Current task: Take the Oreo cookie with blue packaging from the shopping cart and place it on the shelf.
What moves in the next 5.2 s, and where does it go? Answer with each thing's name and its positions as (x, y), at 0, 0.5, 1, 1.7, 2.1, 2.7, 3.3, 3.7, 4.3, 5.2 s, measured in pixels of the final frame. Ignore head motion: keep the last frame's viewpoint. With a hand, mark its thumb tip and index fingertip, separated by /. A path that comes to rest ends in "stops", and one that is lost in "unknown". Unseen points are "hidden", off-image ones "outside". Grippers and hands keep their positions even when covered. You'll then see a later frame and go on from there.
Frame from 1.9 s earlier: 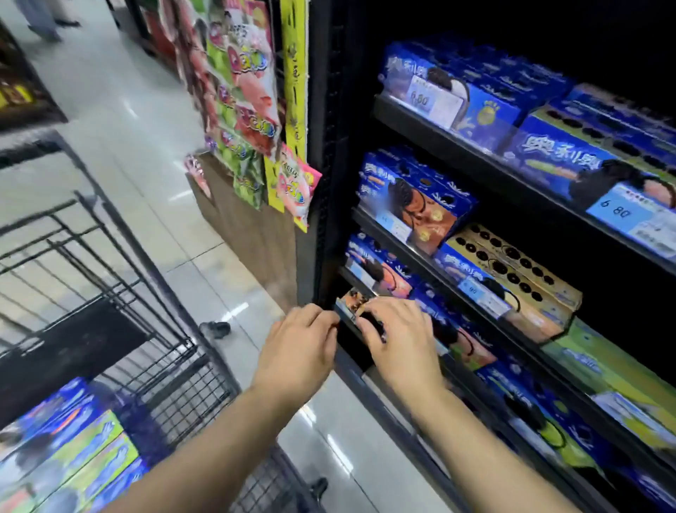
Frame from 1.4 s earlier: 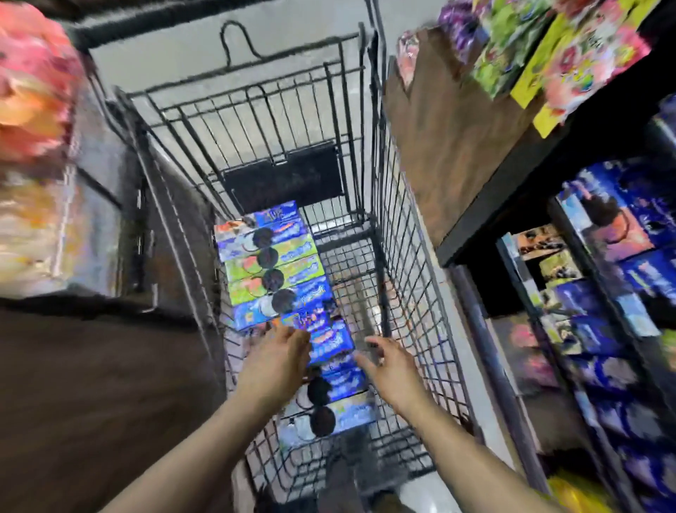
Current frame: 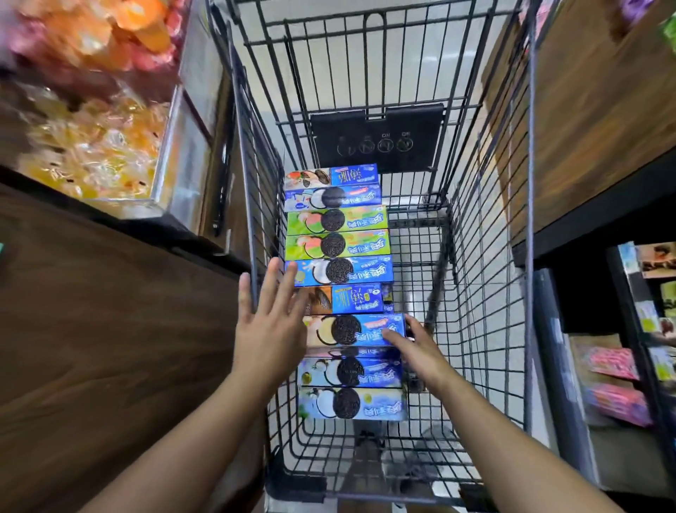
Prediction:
blue and peach Oreo box: (349, 330) (348, 331) (400, 338) outside outside outside outside outside outside outside
black wire shopping cart: (386, 264) (386, 264) (386, 264) (386, 264) (386, 264) (386, 264) (386, 264) (386, 264) (386, 264) (386, 249)
left hand: (295, 317)/(299, 292) (292, 331)/(304, 307) (368, 321)/(373, 294) outside outside outside outside outside outside (301, 290)/(313, 278)
right hand: (385, 333)/(391, 321) (380, 318)/(388, 310) (431, 322)/(449, 266) outside outside outside outside outside outside (382, 290)/(395, 295)

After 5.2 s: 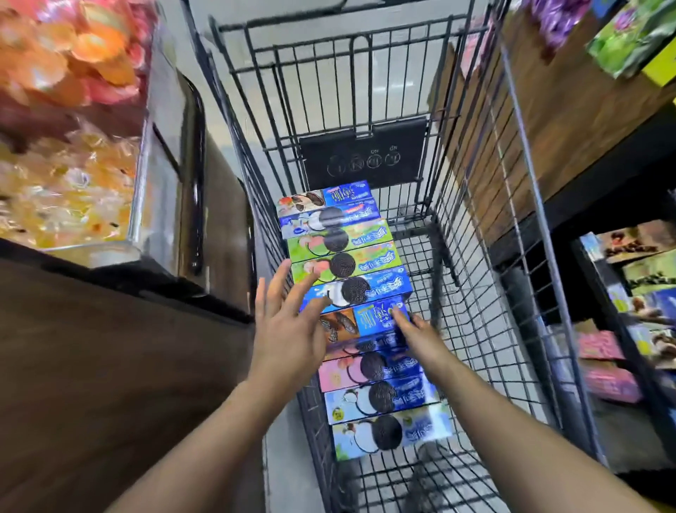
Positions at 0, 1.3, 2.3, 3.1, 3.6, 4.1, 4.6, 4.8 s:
blue and brown Oreo Thins box: (357, 323) (604, 416) outside hidden outside outside stops
black wire shopping cart: (396, 264) (506, 281) (512, 274) stops
left hand: (313, 320)/(322, 306) (502, 388)/(487, 384) outside outside outside outside outside outside
right hand: (391, 308)/(400, 311) (608, 383)/(604, 369) outside unknown

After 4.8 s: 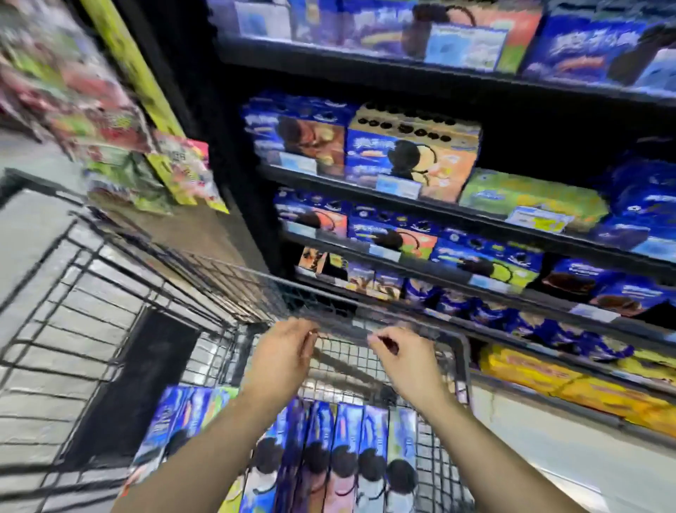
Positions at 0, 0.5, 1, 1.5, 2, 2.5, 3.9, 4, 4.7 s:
blue original Oreo box: (266, 457) (266, 457) (262, 465) (273, 413) (257, 210) (260, 7) outside stops
left hand: (312, 337)/(315, 337) (230, 465)/(238, 400) (228, 466)/(239, 402) (236, 339)/(238, 323) (183, 171)/(187, 175) (157, 7)/(172, 33) (244, 47)/(254, 9) (240, 68)/(255, 49) (216, 415)/(230, 371)
right hand: (370, 339)/(368, 350) (267, 399)/(290, 397) (247, 467)/(288, 407) (259, 424)/(265, 361) (308, 291)/(318, 249) (284, 58)/outside outside (295, 4)/(310, 23) (240, 392)/(264, 373)

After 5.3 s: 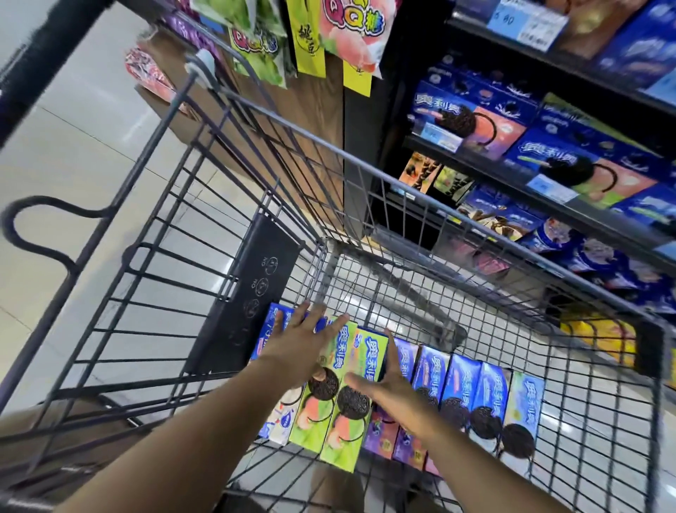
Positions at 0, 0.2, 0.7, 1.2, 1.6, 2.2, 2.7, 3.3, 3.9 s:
green and pink Oreo box: (355, 398) (362, 397) (573, 339) outside hidden hidden hidden hidden hidden
left hand: (319, 368)/(344, 307) (323, 357)/(343, 304) (572, 258)/(514, 241) outside unknown
right hand: (346, 385)/(378, 337) (357, 396)/(386, 344) (590, 339)/(526, 278) outside unknown

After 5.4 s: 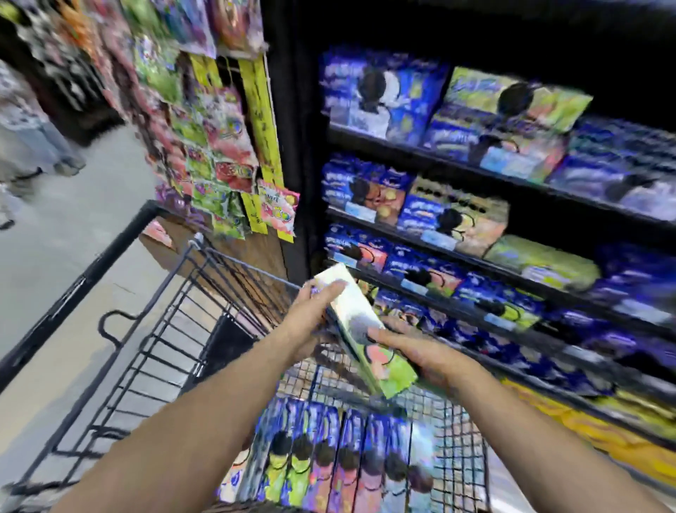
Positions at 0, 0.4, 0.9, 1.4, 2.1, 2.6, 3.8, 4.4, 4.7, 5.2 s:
green and pink Oreo box: (364, 331) (480, 246) (535, 125) (510, 118) (496, 117) stops
blue and white Oreo box: (239, 465) (239, 465) (239, 465) (239, 465) (239, 465) (239, 465) (250, 446) (346, 399) (425, 343) (550, 307)
left hand: (345, 287)/(337, 291) (439, 211)/(415, 211) (489, 136)/(471, 120) (485, 133)/(483, 109) (467, 168)/(465, 151) (288, 314)/(295, 310) (212, 430)/(231, 404) (336, 346)/(336, 345) (407, 303)/(400, 305) (504, 260)/(472, 263)
right hand: (367, 336)/(365, 324) (517, 299)/(516, 270) (577, 157)/(603, 121) (554, 141)/(597, 104) (523, 166)/(535, 176) (319, 321)/(327, 321) (233, 431)/(266, 388) (336, 372)/(331, 360) (456, 355)/(439, 348) (641, 373)/(613, 344)

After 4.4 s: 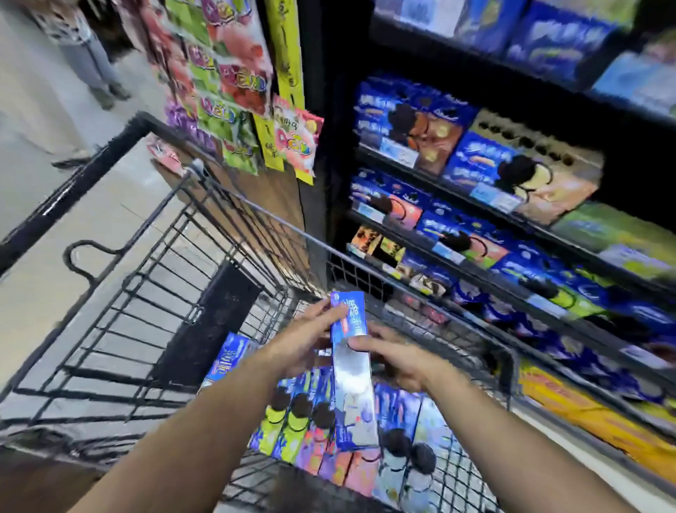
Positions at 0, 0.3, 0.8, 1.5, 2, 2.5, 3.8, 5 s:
blue and white Oreo box: (354, 370) (499, 337) outside outside outside outside hidden hidden
left hand: (349, 314)/(349, 311) (446, 274)/(436, 276) (610, 232)/(549, 231) outside outside outside (212, 408)/(216, 395) (201, 393)/(213, 380)
right hand: (344, 344)/(341, 328) (507, 352)/(477, 335) outside outside outside outside (279, 387)/(288, 377) (234, 355)/(258, 342)

